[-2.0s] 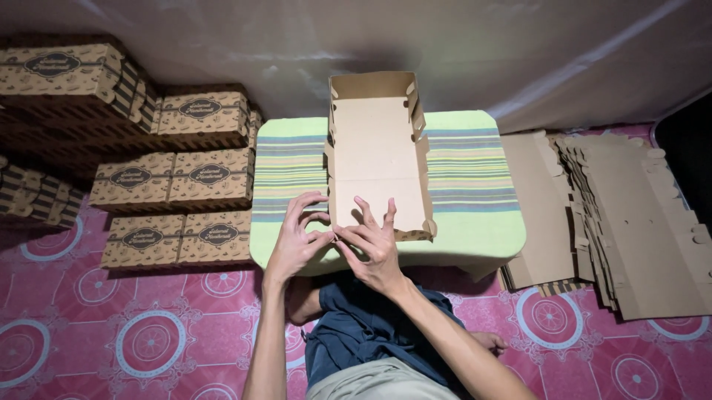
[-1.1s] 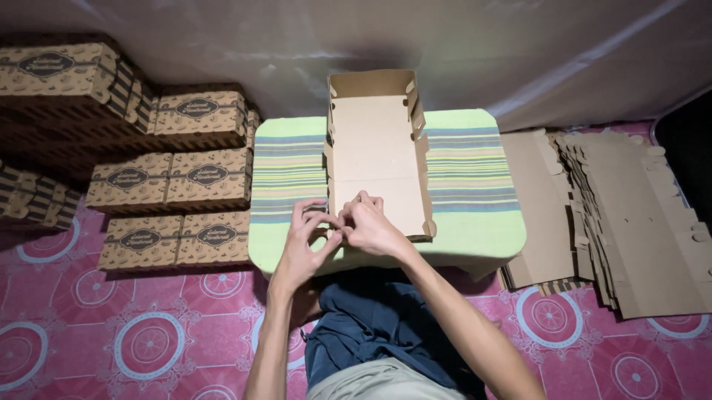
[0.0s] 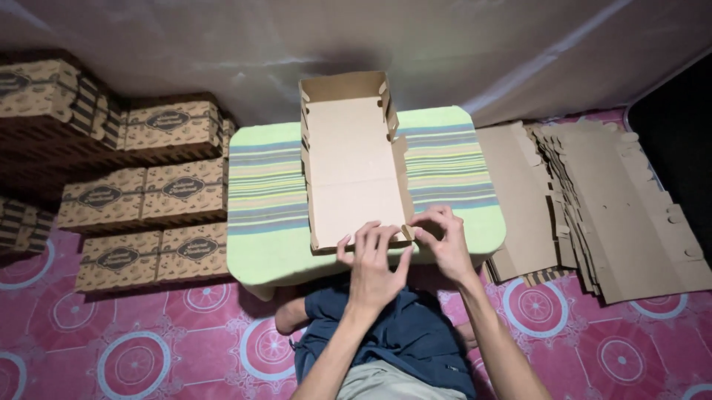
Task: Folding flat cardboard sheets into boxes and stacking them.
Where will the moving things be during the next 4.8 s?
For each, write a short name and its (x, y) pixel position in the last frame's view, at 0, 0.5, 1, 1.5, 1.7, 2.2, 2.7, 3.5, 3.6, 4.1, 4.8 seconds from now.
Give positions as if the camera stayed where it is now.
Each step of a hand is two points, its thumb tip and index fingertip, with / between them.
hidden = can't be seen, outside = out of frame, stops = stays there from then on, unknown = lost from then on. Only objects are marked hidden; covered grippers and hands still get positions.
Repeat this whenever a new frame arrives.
left hand: (408, 249)/(399, 232) (411, 236)/(414, 219) (410, 230)/(408, 229) (407, 228)/(409, 225) (406, 226)/(404, 215) (405, 223)/(404, 221) (406, 223)/(407, 231) (401, 230)/(403, 236) (406, 230)/(404, 237) (393, 225)/(392, 224) (317, 254)/(318, 249)

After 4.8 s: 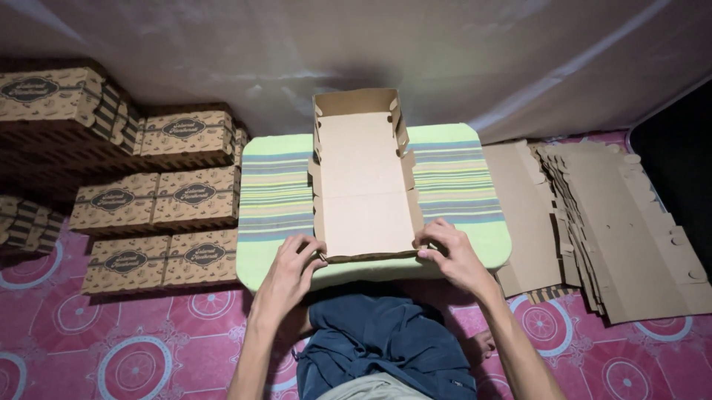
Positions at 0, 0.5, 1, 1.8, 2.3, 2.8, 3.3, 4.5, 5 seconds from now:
partly folded brown cardboard box: (364, 178) (364, 190) (371, 192) (365, 205) (372, 211) (372, 211) (371, 212) (365, 189) (362, 192)
left hand: (324, 261)/(325, 256) (329, 281)/(333, 276) (357, 262)/(369, 243) (392, 288)/(392, 280) (355, 259)/(343, 249) (319, 225)/(324, 206) (321, 229)/(328, 202) (326, 189)/(325, 169) (326, 194)/(335, 178)
right hand: (417, 251)/(418, 249) (423, 267)/(423, 261) (439, 251)/(446, 231) (433, 143)/(423, 138) (424, 156)/(420, 149) (415, 238)/(417, 213) (418, 231)/(415, 209) (408, 189)/(416, 171) (415, 187)/(419, 173)

